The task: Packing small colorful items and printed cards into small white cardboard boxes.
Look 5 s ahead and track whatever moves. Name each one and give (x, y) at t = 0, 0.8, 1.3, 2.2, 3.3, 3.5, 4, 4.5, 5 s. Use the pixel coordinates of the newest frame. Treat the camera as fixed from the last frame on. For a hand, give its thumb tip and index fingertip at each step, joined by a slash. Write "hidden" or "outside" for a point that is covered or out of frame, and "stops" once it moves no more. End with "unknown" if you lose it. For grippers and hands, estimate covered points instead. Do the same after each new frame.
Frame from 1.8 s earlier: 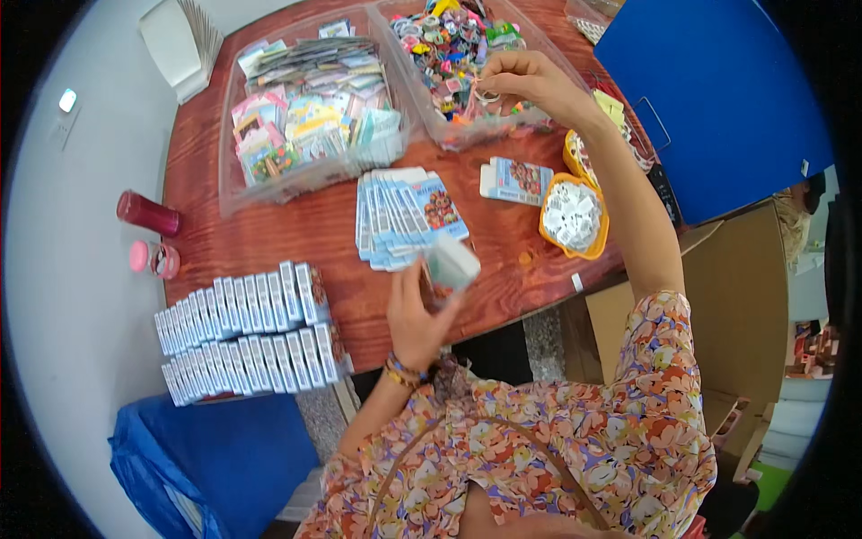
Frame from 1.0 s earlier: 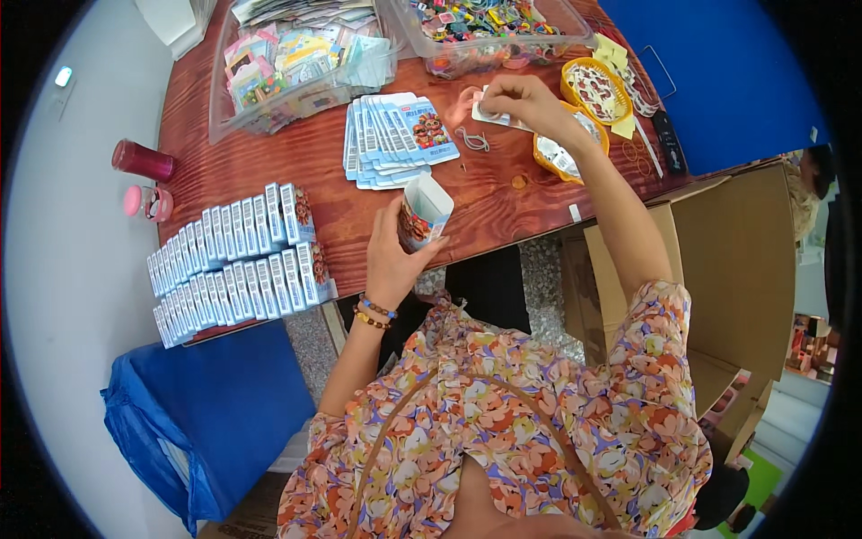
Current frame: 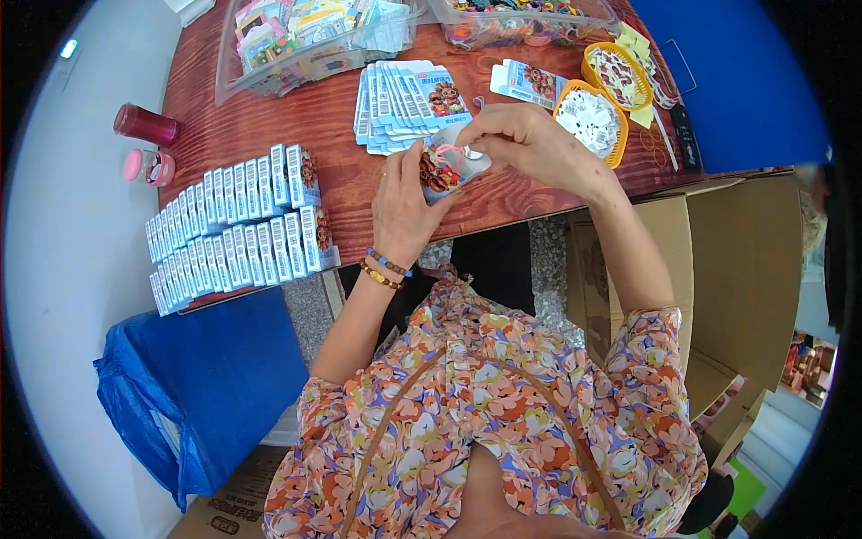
small blue and white printed box: (446, 166) (448, 175) (487, 203) (493, 195) (512, 157) (513, 152) (489, 190) (471, 191) (475, 188)
small white sachet: hidden hidden hidden (601, 112) (531, 144) (530, 128) hidden hidden hidden
left hand: (454, 195)/(421, 140) (462, 195)/(431, 142) (491, 234)/(466, 175) (497, 224)/(478, 164) (517, 188)/(493, 128) (516, 183)/(489, 126) (498, 220)/(471, 166) (483, 220)/(453, 166) (487, 216)/(457, 164)
right hand: (471, 149)/(467, 143) (466, 163)/(453, 146) (582, 121)/(588, 114) (601, 108)/(600, 114) (540, 147)/(534, 139) (541, 138)/(536, 127) (615, 80)/(620, 84) (615, 82)/(618, 83) (632, 77)/(634, 74)

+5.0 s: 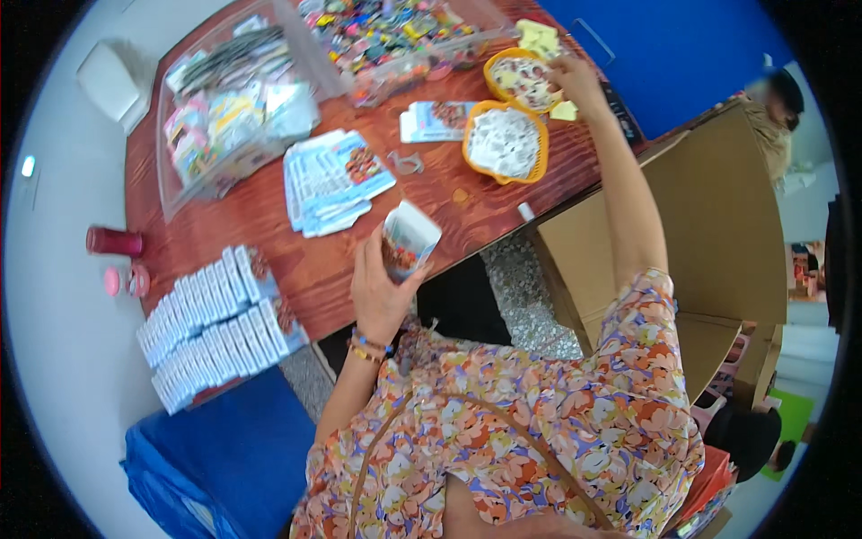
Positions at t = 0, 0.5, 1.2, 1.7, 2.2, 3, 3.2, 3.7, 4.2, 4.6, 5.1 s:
small blue and white printed box: (407, 241) (390, 237) (382, 249) (394, 276) (395, 283) (398, 282) (395, 288) (277, 257) (269, 261) stops
small blue and white printed box: (360, 164) (360, 164) (360, 164) (360, 164) (360, 164) (360, 164) (360, 164) (360, 164) (359, 161) (356, 233) (387, 277)
left hand: (426, 264)/(383, 224) (417, 251)/(362, 212) (379, 256)/(343, 225) (390, 280)/(376, 252) (390, 282)/(364, 256) (388, 279)/(374, 244) (390, 285)/(381, 257) (267, 237)/(262, 223) (274, 237)/(249, 210) (354, 235)/(344, 209) (386, 270)/(368, 228)
right hand: (540, 73)/(543, 69) (399, 216)/(396, 205) (409, 230)/(397, 197) (412, 253)/(400, 238) (407, 246)/(388, 238) (421, 258)/(400, 234) (420, 262)/(401, 251) (402, 235)/(389, 218) (393, 181)/(380, 167) (402, 250)/(385, 242) (395, 242)/(382, 236)

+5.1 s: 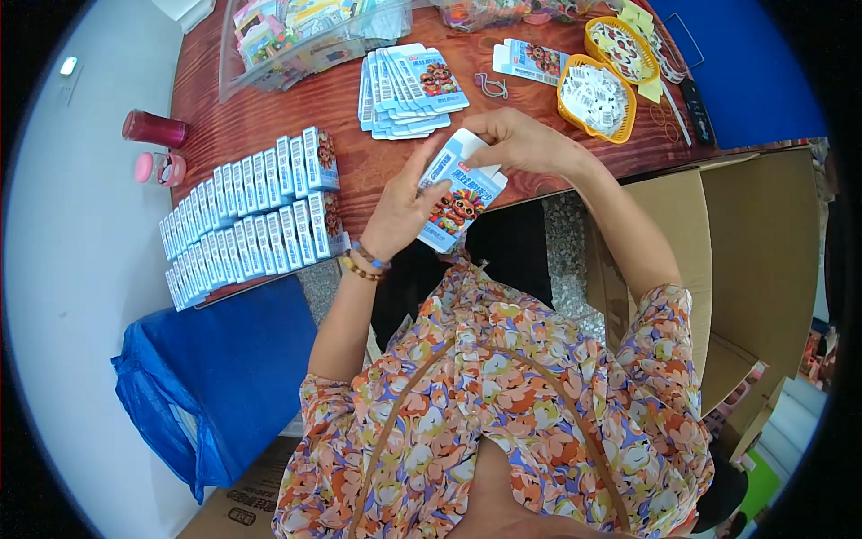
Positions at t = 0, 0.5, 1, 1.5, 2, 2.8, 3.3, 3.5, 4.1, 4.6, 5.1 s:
small blue and white printed box: (457, 197) (466, 177) (447, 168) (465, 183) (471, 205) (467, 209) (473, 215) (473, 217) (444, 174) (409, 159) (406, 148)
left hand: (454, 191)/(443, 144) (467, 211)/(438, 148) (460, 178)/(430, 149) (457, 198)/(428, 147) (467, 213)/(451, 171) (468, 216)/(441, 165) (471, 219)/(460, 166) (471, 220)/(464, 178) (469, 203)/(419, 144) (446, 199)/(398, 155) (446, 190)/(400, 151)
right hand: (470, 164)/(457, 155) (473, 158)/(465, 150) (473, 162)/(477, 132) (488, 158)/(474, 141) (491, 150)/(477, 145) (498, 178)/(474, 161) (506, 195)/(486, 169) (499, 196)/(479, 175) (450, 179)/(433, 173) (496, 92)/(501, 84) (420, 12)/(424, 0)

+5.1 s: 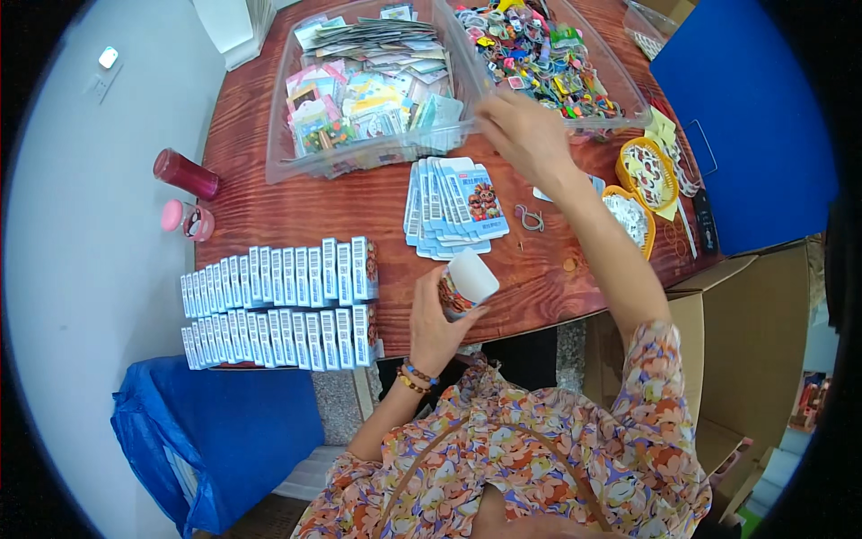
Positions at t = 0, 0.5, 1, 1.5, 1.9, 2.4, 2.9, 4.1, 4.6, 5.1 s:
small blue and white printed box: (465, 286) (455, 287) (449, 270) (479, 280) (472, 275) (487, 259) (486, 255) (483, 261) (476, 267) (504, 285)
thin purple and green cord loop: (529, 218) (529, 218) (529, 218) (525, 212) (522, 208) (519, 265) hidden hidden hidden hidden
pale teal card packet: (442, 116) (426, 98) (472, 214) (482, 264) hidden hidden hidden hidden hidden hidden
left hand: (482, 309)/(444, 267) (476, 309)/(437, 267) (468, 290)/(426, 255) (485, 303)/(455, 256) (485, 298)/(449, 254) (484, 285)/(462, 236) (492, 282)/(460, 237) (497, 282)/(461, 235) (496, 289)/(451, 253) (518, 312)/(488, 266)
right hand: (482, 128)/(486, 114) (442, 100)/(440, 84) (490, 174)/(489, 173) (494, 251)/(489, 238) (527, 214)/(536, 208) (522, 255)/(527, 261) (538, 185)/(524, 179) (504, 234)/(501, 225) (506, 287)/(515, 260) (610, 220)/(617, 218)

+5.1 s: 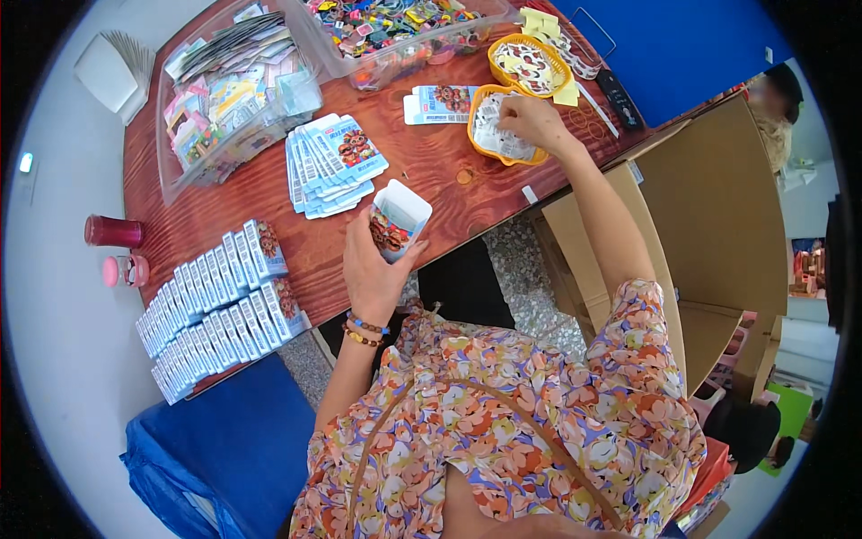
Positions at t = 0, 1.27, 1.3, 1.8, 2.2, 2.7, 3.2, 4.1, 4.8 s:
small blue and white printed box: (396, 221) (422, 206) (420, 206) (415, 202) (409, 205) (377, 201) (379, 237) (402, 273) (403, 273)
small cartoon sticker: hidden hidden hidden (546, 65) (418, 192) hidden hidden hidden hidden
left hand: (421, 243)/(371, 208) (442, 231)/(395, 188) (439, 232)/(390, 189) (435, 227)/(386, 186) (428, 229)/(377, 190) (411, 214)/(345, 191) (377, 248)/(342, 220) (394, 270)/(368, 241) (401, 266)/(364, 238)
right hand: (501, 125)/(509, 121) (526, 76)/(535, 70) (524, 76)/(533, 70) (542, 59)/(541, 58) (426, 179)/(425, 173) (407, 215)/(404, 182) (409, 215)/(393, 193) (408, 233)/(390, 230) (403, 236)/(388, 228)

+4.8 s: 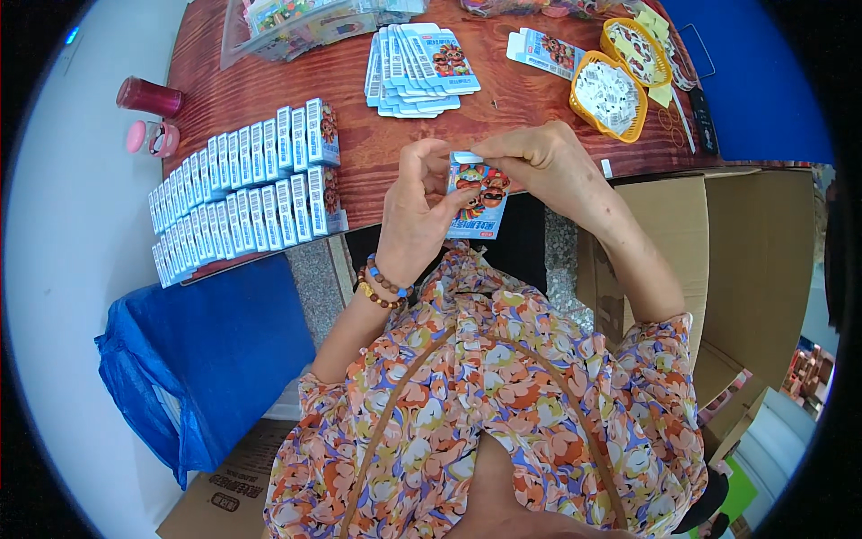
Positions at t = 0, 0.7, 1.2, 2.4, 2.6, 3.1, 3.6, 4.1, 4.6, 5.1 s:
small blue and white printed box: (477, 197) (480, 202) (488, 208) (476, 195) (474, 199) (475, 202) (474, 214) (466, 209) stops
left hand: (475, 189)/(445, 148) (477, 199)/(454, 145) (484, 205)/(465, 151) (470, 189)/(461, 153) (470, 188)/(464, 149) (467, 195)/(460, 156) (463, 198)/(470, 157) (453, 191)/(465, 142) (454, 192)/(456, 154) (455, 199)/(456, 174)
right hand: (492, 157)/(477, 144) (491, 166)/(487, 158) (494, 171)/(491, 162) (499, 178)/(487, 147) (505, 176)/(490, 151) (507, 177)/(489, 159) (513, 191)/(492, 177) (501, 196)/(480, 181) (493, 199)/(481, 163) (496, 193)/(479, 174)

